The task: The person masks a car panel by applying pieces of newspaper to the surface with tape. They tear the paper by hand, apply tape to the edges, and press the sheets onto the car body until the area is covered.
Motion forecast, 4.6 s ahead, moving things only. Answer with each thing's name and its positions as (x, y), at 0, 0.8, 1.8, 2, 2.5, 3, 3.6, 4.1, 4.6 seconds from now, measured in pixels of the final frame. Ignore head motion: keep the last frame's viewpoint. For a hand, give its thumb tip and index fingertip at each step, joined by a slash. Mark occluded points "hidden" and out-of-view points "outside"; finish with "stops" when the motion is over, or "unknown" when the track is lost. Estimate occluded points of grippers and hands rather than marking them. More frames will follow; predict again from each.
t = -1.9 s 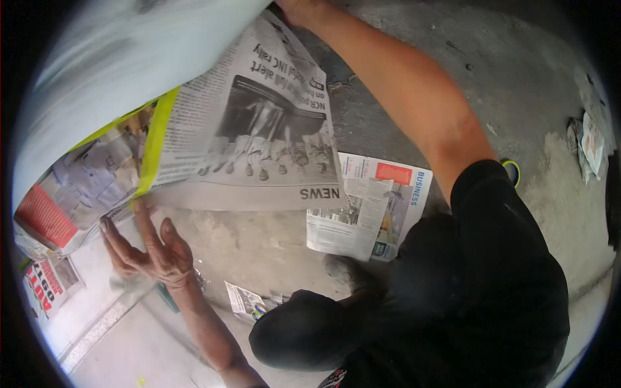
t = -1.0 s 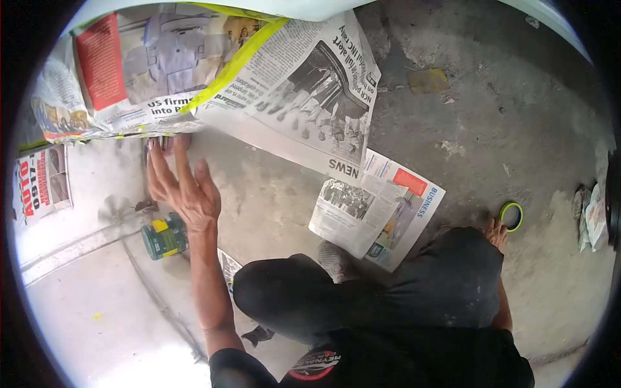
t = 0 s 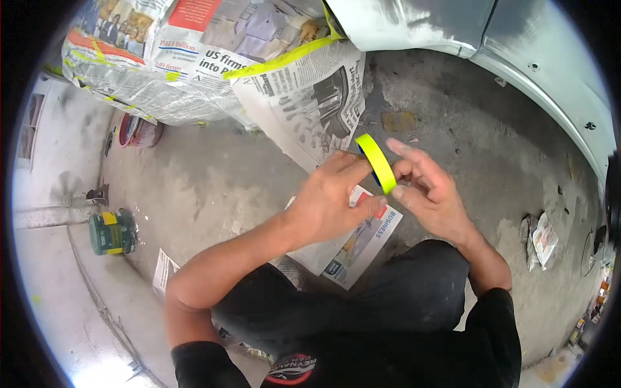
neon yellow tape roll: (376, 163) (336, 165) (275, 189) (252, 191) (162, 162) (135, 162) (232, 154) (376, 154) (294, 133)
black-and-white NEWS newspaper sheet: (310, 102) (310, 102) (310, 102) (310, 102) (310, 102) (310, 102) (310, 102) (310, 102) (327, 103)
neon yellow tape strip: hidden hidden hidden hidden (233, 138) (205, 161) (285, 195) (365, 136) (395, 115)
left hand: (377, 197)/(376, 174) (358, 203)/(353, 193) (319, 215)/(312, 201) (302, 217)/(294, 213) (211, 186)/(214, 177) (178, 182)/(178, 172) (264, 180)/(256, 173) (377, 191)/(364, 183) (310, 153)/(319, 124)
right hand: (397, 192)/(390, 143) (371, 190)/(372, 172) (349, 179)/(338, 147) (325, 180)/(313, 143) (278, 111)/(277, 93) (257, 147)/(262, 120) (276, 199)/(282, 144) (406, 121)/(404, 122) (398, 117)/(393, 113)

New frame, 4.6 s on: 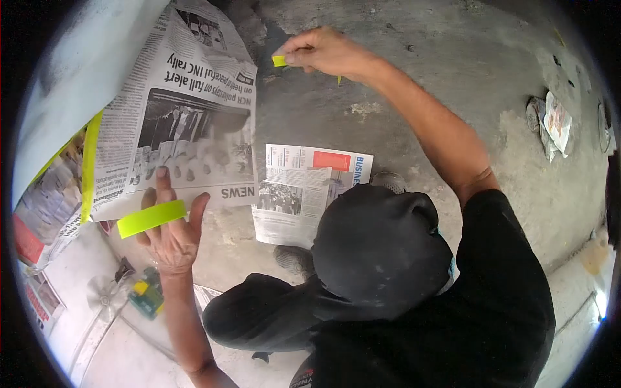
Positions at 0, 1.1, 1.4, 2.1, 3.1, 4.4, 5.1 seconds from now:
neon yellow tape roll: (152, 219) (162, 217) (174, 204) (168, 211) (159, 225) (159, 260) (167, 243)
black-and-white NEWS newspaper sheet: (180, 126) (180, 132) (177, 130) hidden (246, 91) (162, 119) (162, 119)
neon yellow tape strip: (281, 61) (265, 80) (266, 80) hidden hidden hidden hidden
left hand: (198, 194)/(167, 184) (197, 202)/(167, 191) (209, 198)/(185, 181) (201, 210)/(174, 192) (193, 231)/(161, 218) (181, 267)/(175, 262) (185, 256)/(177, 252)
right hand: (285, 63)/(279, 58) (246, 64)/(243, 71) (251, 65)/(250, 71) unknown

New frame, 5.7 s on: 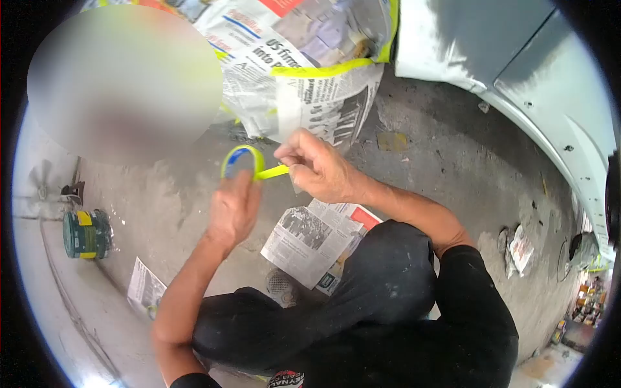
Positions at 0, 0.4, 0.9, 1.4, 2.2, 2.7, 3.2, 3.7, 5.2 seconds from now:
neon yellow tape roll: (243, 165) (241, 159) (322, 154) (367, 142) hidden hidden hidden (221, 73) (236, 67)
black-and-white NEWS newspaper sheet: (328, 105) (328, 105) (328, 105) (328, 105) (334, 119) (378, 94) (402, 76) hidden (329, 113)
neon yellow tape strip: (274, 172) (284, 156) (368, 165) hidden hidden hidden hidden hidden hidden
left hand: (258, 189)/(251, 186) (252, 183)/(252, 176) (335, 174)/(332, 168) (381, 159)/(379, 153) (247, 109)/(233, 88) (267, 83)/(251, 68) (272, 74)/(256, 64) (277, 70)/(261, 62) (275, 68)/(273, 63)
right hand: (294, 169)/(283, 156) (315, 151)/(303, 139) (393, 157)/(397, 126) (386, 150)/(384, 147) (390, 70)/(391, 58) (367, 49)/(370, 39) (344, 49)/(346, 40) (318, 50)/(319, 42) (284, 61)/(284, 56)

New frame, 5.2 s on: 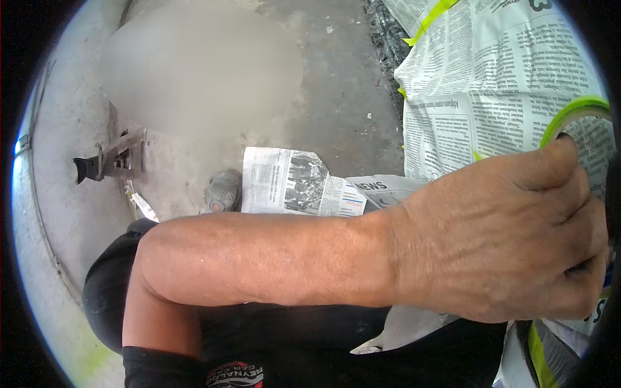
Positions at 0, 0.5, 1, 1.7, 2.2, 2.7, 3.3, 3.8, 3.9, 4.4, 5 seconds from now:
neon yellow tape roll: (580, 124) (577, 124) (561, 113) (376, 235) (369, 257) (386, 314) (350, 329) (99, 48) (102, 47) (202, 16) (300, 30)
BUSINESS newspaper sheet: (347, 197) (347, 197) (329, 236) (314, 267) (303, 261) (274, 356) (103, 266) hidden hidden (67, 153) hidden
left hand: (573, 272)/(580, 247) (562, 263)/(574, 241) (548, 269)/(570, 238) (362, 218)/(362, 195) (335, 211)/(345, 204) (212, 260)/(240, 230) (122, 101)/(130, 93) (51, 129)/(47, 116) unknown
right hand: (510, 91)/(513, 88) (504, 79)/(505, 76) (536, 125)/(532, 116) (359, 245)/(365, 242) (341, 254)/(364, 249) (355, 331)/(379, 313) (273, 332)/(346, 292) (92, 133)/(108, 63) (94, 112)/(110, 48) (189, 39)/(206, 8) (181, 62)/(303, 5)

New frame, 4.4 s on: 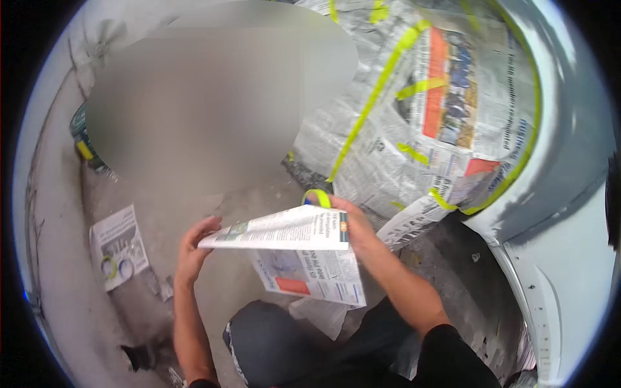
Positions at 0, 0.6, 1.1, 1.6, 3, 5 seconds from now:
neon yellow tape roll: (317, 200) (353, 197) (285, 215) (293, 203) hidden (375, 150)
BUSINESS newspaper sheet: (296, 250) (281, 224) (298, 263) (359, 241) hidden (309, 227)
left hand: (216, 240)/(218, 225) (186, 222)/(190, 235) (256, 234)/(263, 218) (288, 230)/(281, 217) unknown
right hand: (321, 207)/(310, 197) (315, 217)/(343, 191) (268, 233)/(274, 213) (281, 223)/(286, 208) unknown

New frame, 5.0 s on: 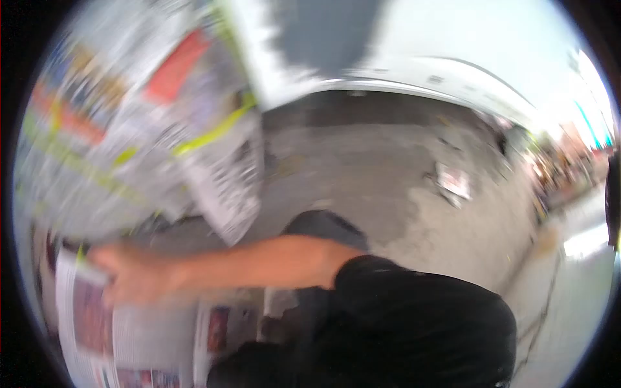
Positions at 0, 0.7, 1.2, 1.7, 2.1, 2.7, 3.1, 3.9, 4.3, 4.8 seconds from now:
neon yellow tape roll: (82, 255) (124, 345) (126, 345) (113, 253) (108, 269) (127, 249) (111, 236) (123, 239) (133, 242) (154, 347)
BUSINESS newspaper sheet: (146, 335) (164, 361) (161, 363) (148, 387) outside outside outside outside stops
small torn newspaper piece: (279, 303) (279, 303) (279, 303) (279, 303) (279, 303) (279, 303) (279, 303) (279, 303) (257, 299) outside
newspaper sheet with colour photos: hidden hidden hidden (137, 292) (154, 313) (176, 292) (170, 284) (192, 254) (165, 274) (176, 371)
right hand: (111, 300)/(105, 278) (146, 373)/(118, 346) (141, 366)/(125, 348) (120, 273)/(113, 262) (120, 291)/(106, 274) (157, 271)/(140, 239) (156, 273)/(135, 231) (197, 239)/(169, 197) (199, 289)/(145, 251) (185, 359)/(155, 343)

